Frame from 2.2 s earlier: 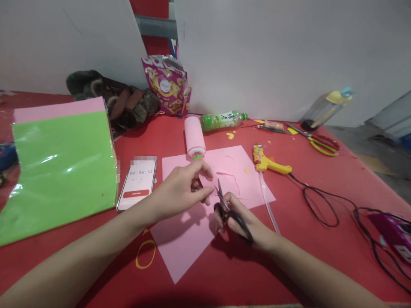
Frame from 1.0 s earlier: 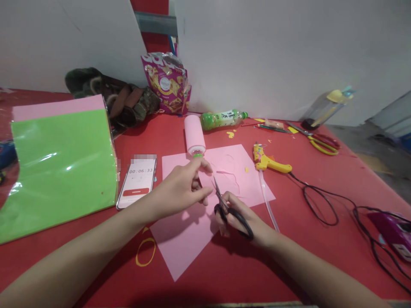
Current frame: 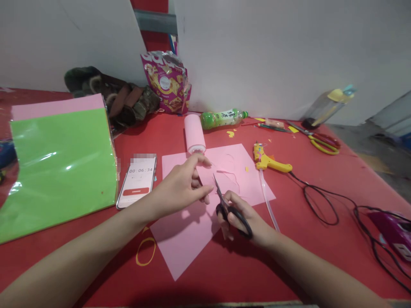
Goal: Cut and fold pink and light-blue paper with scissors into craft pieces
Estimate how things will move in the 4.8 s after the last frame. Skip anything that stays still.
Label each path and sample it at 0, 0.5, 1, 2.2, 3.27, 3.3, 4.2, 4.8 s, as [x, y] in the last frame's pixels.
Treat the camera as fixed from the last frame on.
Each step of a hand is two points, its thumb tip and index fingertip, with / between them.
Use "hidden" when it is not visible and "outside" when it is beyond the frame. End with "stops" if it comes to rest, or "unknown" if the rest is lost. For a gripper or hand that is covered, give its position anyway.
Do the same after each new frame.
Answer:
small pink paper cutout: [206, 178] [206, 177] [206, 177] [209, 174] [217, 200] stops
left hand: [213, 186]/[211, 170] [215, 186]/[212, 168] [212, 186]/[209, 173] [213, 188]/[209, 188] [219, 202]/[222, 206] stops

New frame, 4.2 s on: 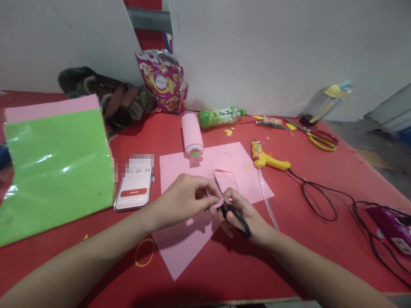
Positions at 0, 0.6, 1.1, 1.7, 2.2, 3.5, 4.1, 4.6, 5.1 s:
black-handled scissors: [227, 206] [226, 205] [225, 205] [227, 205] [231, 198] [244, 192] [229, 205] [227, 210] [226, 210]
small pink paper cutout: [216, 199] [216, 200] [215, 200] [213, 201] [213, 202] [222, 195] [209, 179] [210, 183] [209, 184]
left hand: [217, 199]/[222, 203] [217, 199]/[221, 203] [216, 199]/[221, 203] [216, 206]/[219, 208] [212, 209]/[218, 214] [223, 193]/[222, 203] [206, 178]/[204, 188] [208, 184]/[205, 195] [208, 185]/[205, 196]
right hand: [227, 213]/[228, 207] [225, 214]/[229, 208] [222, 213]/[229, 209] [227, 214]/[229, 207] [228, 205]/[232, 200] [226, 195]/[247, 192] [228, 213]/[233, 205] [225, 220]/[230, 209] [225, 220]/[228, 210]

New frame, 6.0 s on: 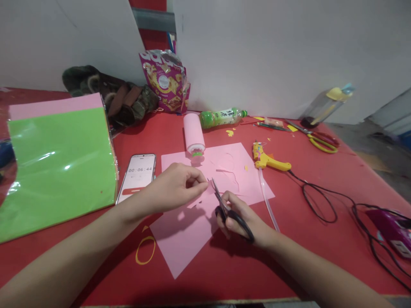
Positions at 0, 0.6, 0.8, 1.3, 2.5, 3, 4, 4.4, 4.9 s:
black-handled scissors: [225, 210] [225, 211] [225, 211] [224, 211] [232, 202] [235, 198] [243, 188] [240, 188] [240, 185]
small pink paper cutout: [209, 187] [208, 186] [208, 186] [207, 186] [214, 193] [219, 202] [219, 191] [218, 189] [213, 185]
left hand: [206, 185]/[201, 197] [204, 186]/[200, 196] [204, 186]/[200, 196] [205, 186]/[200, 196] [211, 192]/[209, 199] [222, 206]/[221, 202] [214, 187]/[209, 194] [212, 188]/[208, 182] [196, 180]/[198, 180]
right hand: [226, 221]/[228, 213] [223, 223]/[228, 211] [223, 223]/[228, 211] [217, 225]/[228, 212] [230, 208]/[234, 202] [218, 208]/[237, 198] [227, 196]/[245, 190] [228, 193]/[245, 187] [232, 191]/[247, 186]

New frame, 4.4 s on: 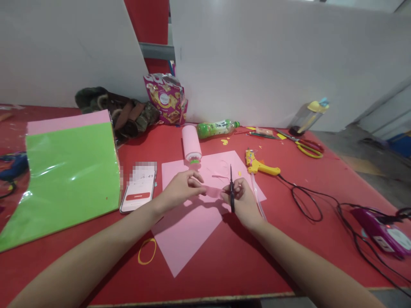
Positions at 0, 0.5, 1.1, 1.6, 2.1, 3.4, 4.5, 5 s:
black-handled scissors: [232, 190] [233, 189] [221, 196] [237, 184] hidden [232, 177] [225, 178] [225, 178]
yellow hot glue gun: [257, 166] [257, 166] [257, 166] [257, 166] [257, 166] [257, 166] [252, 154] [237, 161]
left hand: [207, 190]/[203, 185] [193, 184]/[195, 184] [180, 183]/[186, 185] [181, 184]/[187, 184] [189, 186]/[187, 187] [183, 180]/[188, 180] [197, 167]/[199, 158] [175, 168]/[172, 147]
right hand: [222, 194]/[236, 189] [225, 193]/[238, 188] [221, 198]/[228, 194] [228, 190]/[240, 186] unknown

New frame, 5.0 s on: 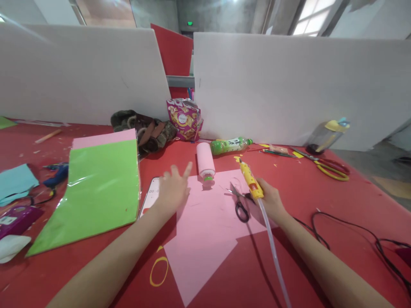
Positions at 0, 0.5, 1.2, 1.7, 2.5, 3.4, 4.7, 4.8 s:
yellow hot glue gun: [252, 181] [253, 181] [251, 183] [258, 175] [248, 191] [247, 192] [258, 186] [258, 186]
smartphone: [151, 196] [159, 198] [172, 173] stops
left hand: [189, 185]/[188, 164] [170, 187]/[162, 174] [182, 170]/[172, 159] [210, 184]/[214, 179] [217, 174]/[218, 165] [218, 175]/[218, 165] [213, 174]/[215, 163] [213, 173]/[216, 163]
right hand: [251, 190]/[249, 183] [251, 191]/[250, 184] [248, 194]/[248, 184] [252, 182]/[251, 180] [253, 198]/[255, 196] [253, 198]/[258, 197] [244, 203]/[237, 199] [231, 215]/[225, 215]

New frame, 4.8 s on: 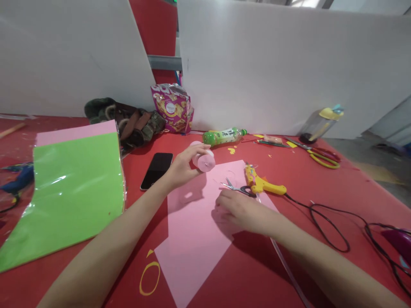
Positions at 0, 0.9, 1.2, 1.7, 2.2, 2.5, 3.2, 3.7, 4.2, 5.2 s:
small pink paper cutout: [217, 206] [233, 164] [229, 163] [224, 164] [222, 165] [222, 165] [224, 164] [224, 165] [226, 166] [226, 169]
left hand: [206, 168]/[209, 156] [212, 169]/[214, 157] [215, 170]/[216, 158] [218, 169]/[218, 158] [218, 170]/[218, 158] [217, 170]/[218, 158] [219, 171]/[219, 159] [218, 172]/[220, 160] stops
right hand: [227, 212]/[220, 211] [243, 159]/[236, 159] [237, 164]/[232, 166] [233, 164]/[227, 168] [231, 164]/[226, 168] [231, 164]/[227, 168] [229, 165]/[222, 162] [224, 164]/[221, 166] [224, 167]/[224, 153] [227, 167]/[222, 171]

